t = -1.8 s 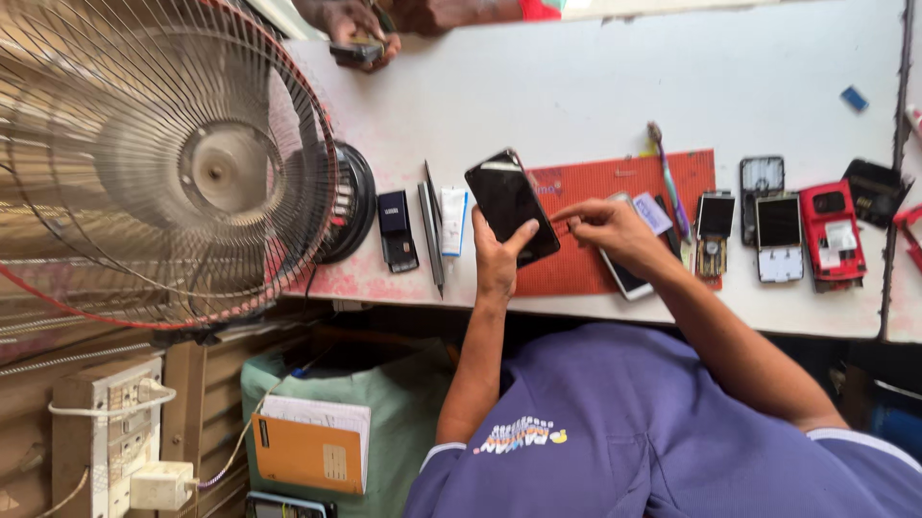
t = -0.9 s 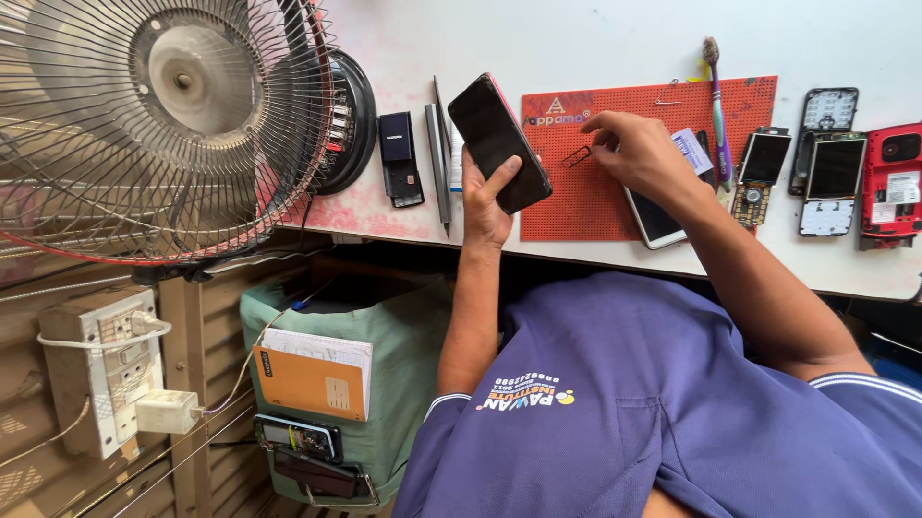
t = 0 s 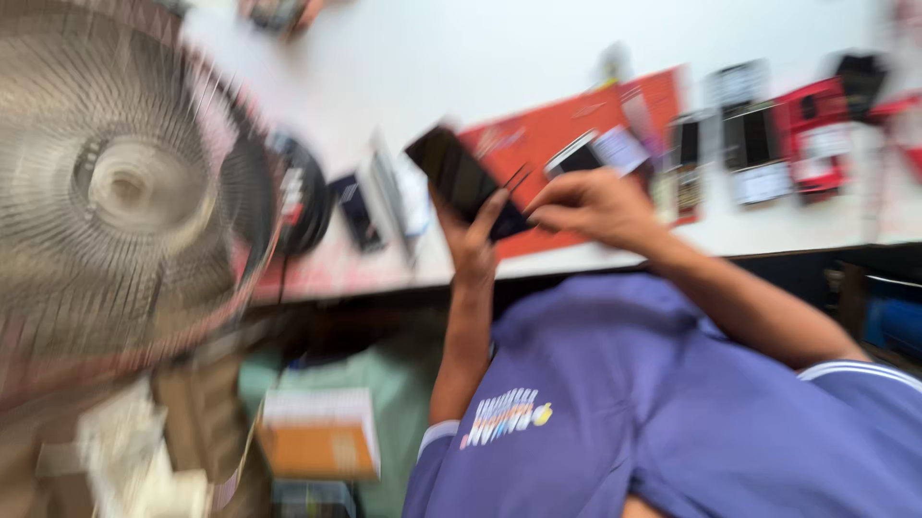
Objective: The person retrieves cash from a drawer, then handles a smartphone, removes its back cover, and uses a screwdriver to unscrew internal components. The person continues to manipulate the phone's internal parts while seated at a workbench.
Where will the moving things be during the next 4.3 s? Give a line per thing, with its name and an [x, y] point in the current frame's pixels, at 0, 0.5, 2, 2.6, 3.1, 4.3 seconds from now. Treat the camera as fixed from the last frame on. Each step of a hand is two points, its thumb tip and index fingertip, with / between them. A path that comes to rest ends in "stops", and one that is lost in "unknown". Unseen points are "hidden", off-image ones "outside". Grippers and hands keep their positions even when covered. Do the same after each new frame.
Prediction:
black smartphone: [467, 183] [512, 160] [552, 263] [539, 242] [538, 225] [527, 239]
left hand: [500, 198]/[443, 161] [535, 177]/[493, 135] [563, 294]/[549, 245] [554, 277]/[534, 230] [556, 250]/[533, 208] [523, 223]/[520, 220]
right hand: [537, 217]/[533, 213] [563, 195]/[553, 184] [596, 218]/[566, 207] [610, 194]/[578, 190] [590, 185]/[568, 174] [588, 217]/[566, 203]

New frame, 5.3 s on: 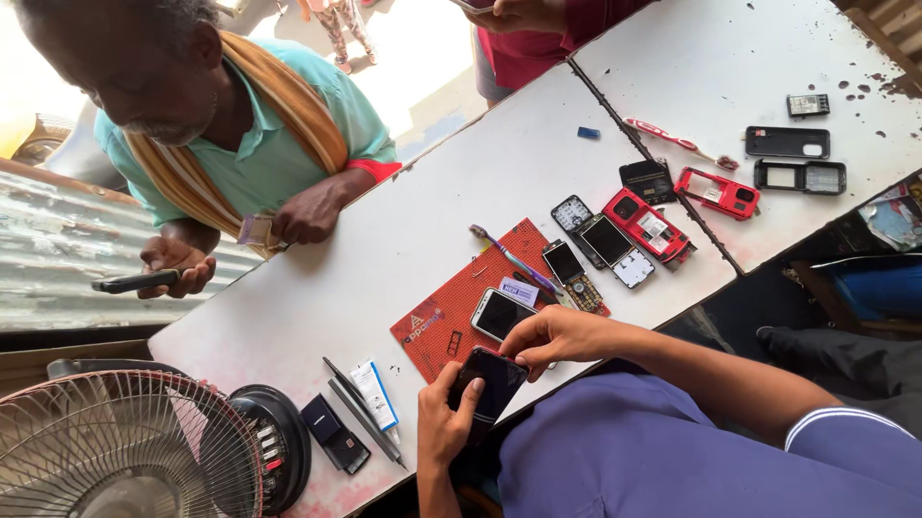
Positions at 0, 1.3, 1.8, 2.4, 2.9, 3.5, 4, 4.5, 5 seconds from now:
black smartphone: [487, 388] [491, 387] [476, 409] [496, 401] [509, 312] [508, 309] [495, 327] stops
left hand: [481, 378]/[473, 378] [483, 378]/[474, 383] [465, 391]/[467, 407] [465, 387]/[441, 351] [465, 355]/[442, 314] [452, 346]/[441, 315] [434, 342]/[425, 310] [426, 335]/[421, 307] [422, 340]/[420, 314]
right hand: [520, 360]/[503, 359] [492, 289]/[482, 283] [431, 67]/[423, 16] [508, 363]/[485, 354] [560, 298]/[541, 277] [562, 304]/[545, 273] [546, 341]/[528, 300] [538, 340]/[521, 299] [536, 341]/[518, 302]

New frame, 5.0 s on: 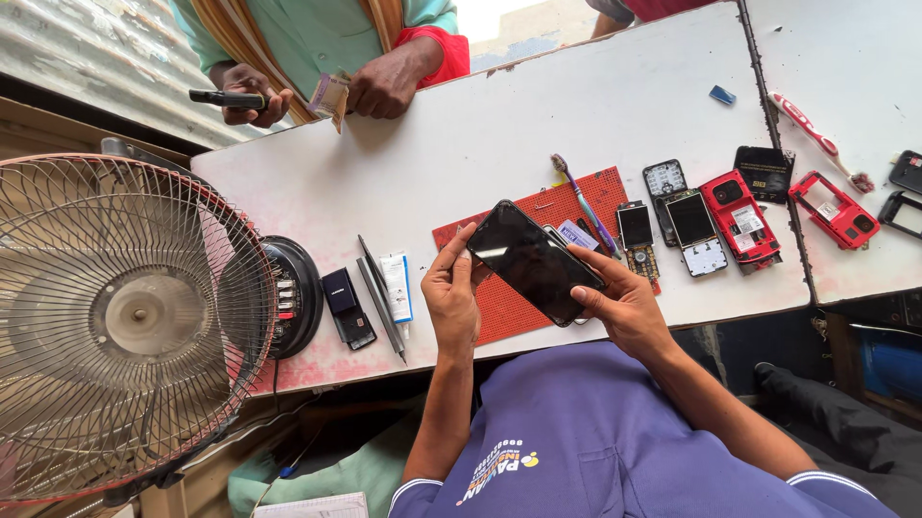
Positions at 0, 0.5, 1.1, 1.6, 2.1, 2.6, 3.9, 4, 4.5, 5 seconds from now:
black smartphone: [534, 263] [537, 272] [543, 294] [561, 329] [593, 352] [598, 348] [562, 315] [567, 321] [574, 327] [570, 335]
left hand: [465, 252]/[472, 226] [464, 262]/[473, 240] [475, 286]/[480, 253] [495, 320]/[511, 288] [514, 334]/[528, 324] [518, 340]/[533, 330] [527, 313]/[511, 272] [534, 315]/[519, 271] [538, 297]/[540, 255] [524, 287]/[540, 273]
right hand: [577, 293]/[571, 249] [583, 298]/[571, 255] [590, 307]/[569, 270] [612, 326]/[581, 297] [638, 343]/[604, 317] [630, 325]/[597, 309] [579, 283]/[565, 246] [586, 289]/[571, 251] [600, 297]/[581, 260] [596, 307]/[574, 269]

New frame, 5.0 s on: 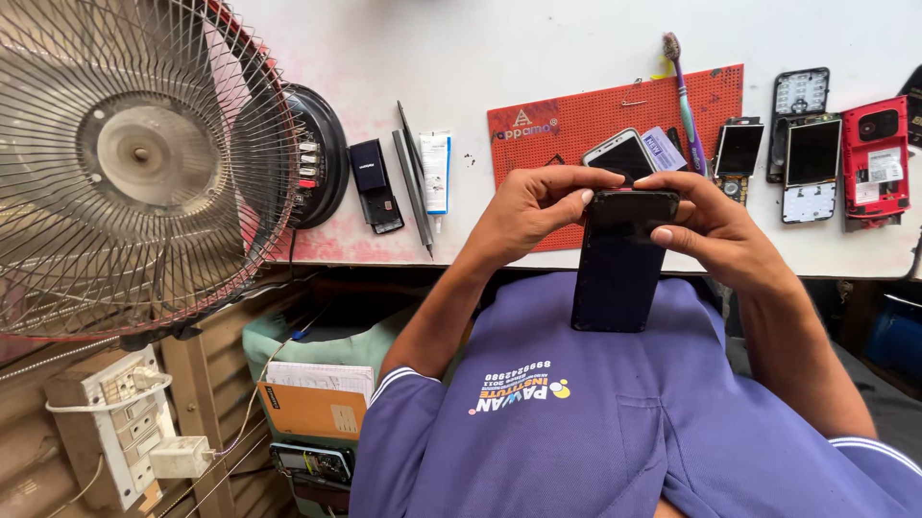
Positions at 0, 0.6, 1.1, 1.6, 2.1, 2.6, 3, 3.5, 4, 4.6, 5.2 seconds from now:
black smartphone: [624, 260] [584, 220] [639, 200] [656, 204] [660, 223] [673, 217] [679, 225] [678, 224] [673, 226] [678, 194] [592, 181]
left hand: [588, 197]/[611, 184] [536, 177]/[554, 154] [568, 207]/[588, 157] [582, 214]/[606, 164] [581, 240]/[627, 157] [586, 226]/[619, 157] [612, 227]/[647, 168] [608, 217]/[637, 176] [599, 215]/[624, 177] [589, 203]/[604, 180] [580, 202]/[568, 144]
right hand: [660, 235]/[646, 186] [615, 251]/[615, 194] [700, 206]/[691, 181] [722, 204]/[712, 187] [729, 210]/[717, 194] [751, 189]/[732, 185] [754, 189]/[738, 185] [756, 185]/[741, 184] [745, 188]/[728, 187] [784, 160]/[761, 136] [633, 182]/[617, 135]

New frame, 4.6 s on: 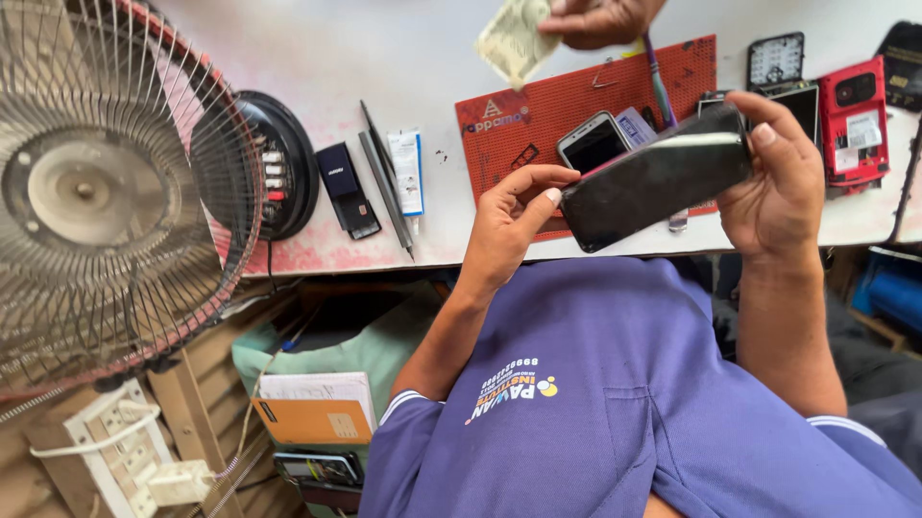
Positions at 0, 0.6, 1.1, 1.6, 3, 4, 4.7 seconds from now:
black smartphone: [655, 177] [566, 171] [570, 206] [536, 195] [545, 161] [514, 161] [548, 200]
left hand: [565, 194]/[579, 169] [556, 192]/[540, 132] [583, 211]/[541, 127] [525, 151]/[504, 119] [572, 192]/[476, 101] [526, 176]/[457, 101] [569, 238]/[505, 139]
right hand: [761, 133]/[737, 109] [608, 170]/[588, 122] [576, 160]/[558, 139] [585, 258]/[561, 208] [594, 218]/[578, 165] [571, 215]/[550, 164] [585, 177]/[571, 146]

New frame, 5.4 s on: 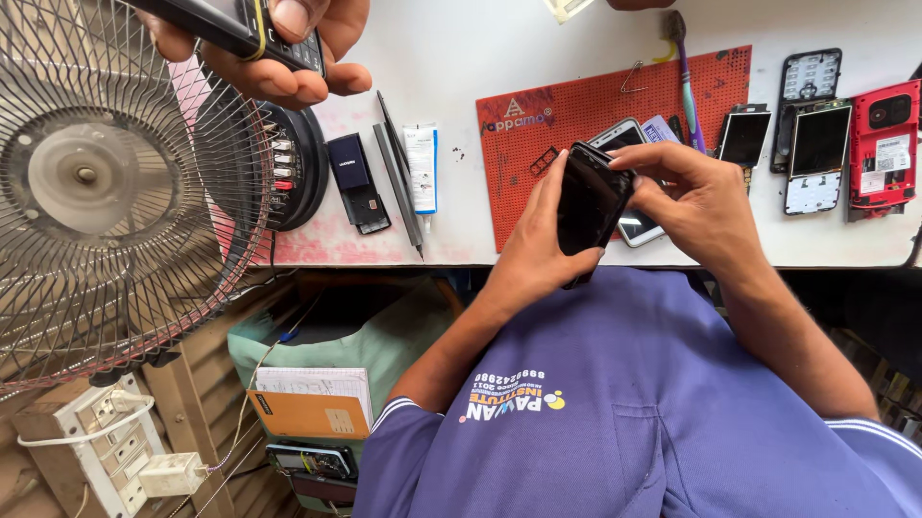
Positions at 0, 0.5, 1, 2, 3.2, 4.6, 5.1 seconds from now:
black smartphone: [591, 209] [516, 218] [453, 205] [488, 188] [495, 183] [494, 170] [494, 170]
phone back cover: hidden [573, 209] [505, 180] [549, 159] stops
left hand: [598, 252]/[559, 147] [518, 216]/[535, 184] [429, 172]/[466, 164] [455, 152]/[503, 151] [458, 151]/[496, 150] [432, 191]/[409, 169] [405, 199]/[389, 188]
right hand: [631, 183]/[619, 161] [595, 148]/[584, 131] [527, 116]/[512, 102] [572, 169]/[571, 151] [723, 120]/[718, 112] [773, 193]/[769, 186] [773, 195]/[773, 189]

